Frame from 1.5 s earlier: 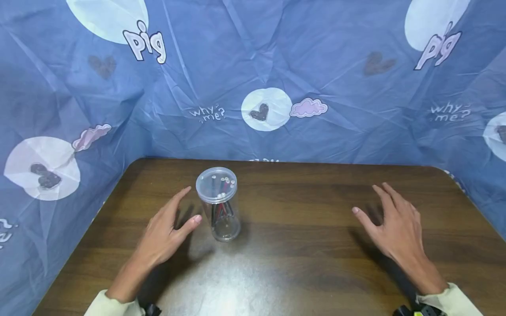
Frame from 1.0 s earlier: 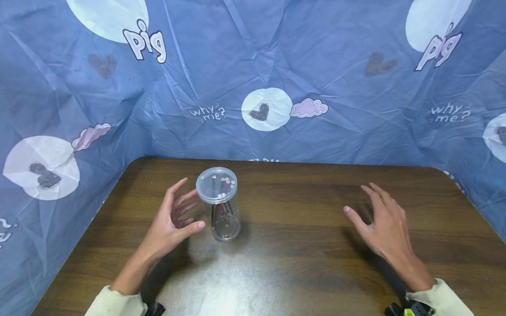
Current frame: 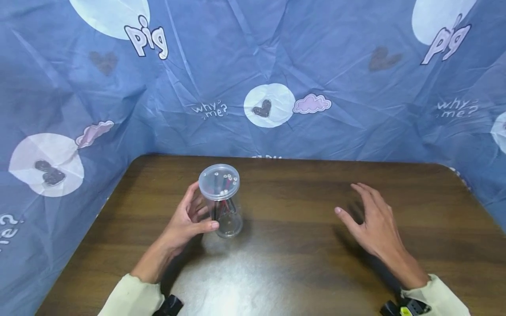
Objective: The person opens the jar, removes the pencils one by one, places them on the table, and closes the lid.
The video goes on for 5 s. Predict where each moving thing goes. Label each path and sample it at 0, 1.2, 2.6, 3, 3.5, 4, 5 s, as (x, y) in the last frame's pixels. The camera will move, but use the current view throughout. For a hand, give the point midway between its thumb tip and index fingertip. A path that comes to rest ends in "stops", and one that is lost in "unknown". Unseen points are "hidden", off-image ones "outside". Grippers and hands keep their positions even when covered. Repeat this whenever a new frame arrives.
left hand: (214, 199) (220, 199) (224, 201) stops
right hand: (337, 195) (301, 199) (253, 191) (244, 189) (227, 187) (221, 184) (220, 184)

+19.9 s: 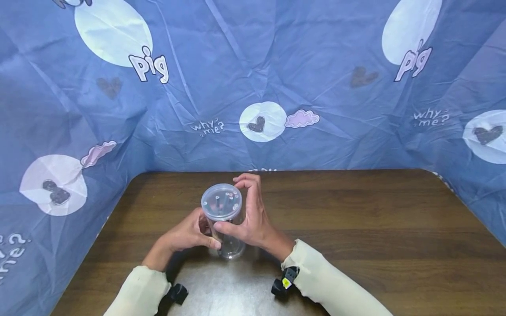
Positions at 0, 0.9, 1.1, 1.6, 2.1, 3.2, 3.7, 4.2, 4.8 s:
round translucent plastic jar lid: (221, 201) (221, 201) (222, 200) (221, 198) (225, 195) (236, 196) (246, 211) (256, 217) (259, 233)
right hand: (225, 201) (225, 197) (225, 197) (225, 195) (230, 191) (239, 194) (250, 208) (261, 215) (262, 228)

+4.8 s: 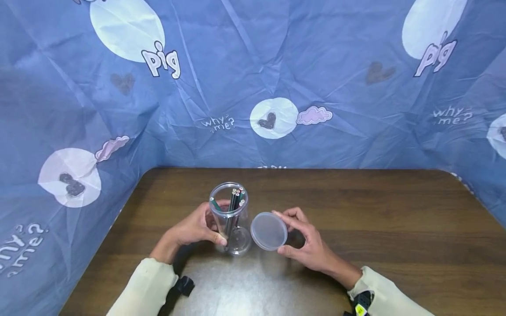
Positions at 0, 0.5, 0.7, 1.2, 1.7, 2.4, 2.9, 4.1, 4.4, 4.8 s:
round translucent plastic jar lid: (269, 231) (271, 239) (268, 249) (264, 262) (262, 271) stops
right hand: (272, 226) (274, 235) (271, 242) (267, 255) (264, 262) (266, 264) (266, 266) (267, 216) (266, 209) (260, 201)

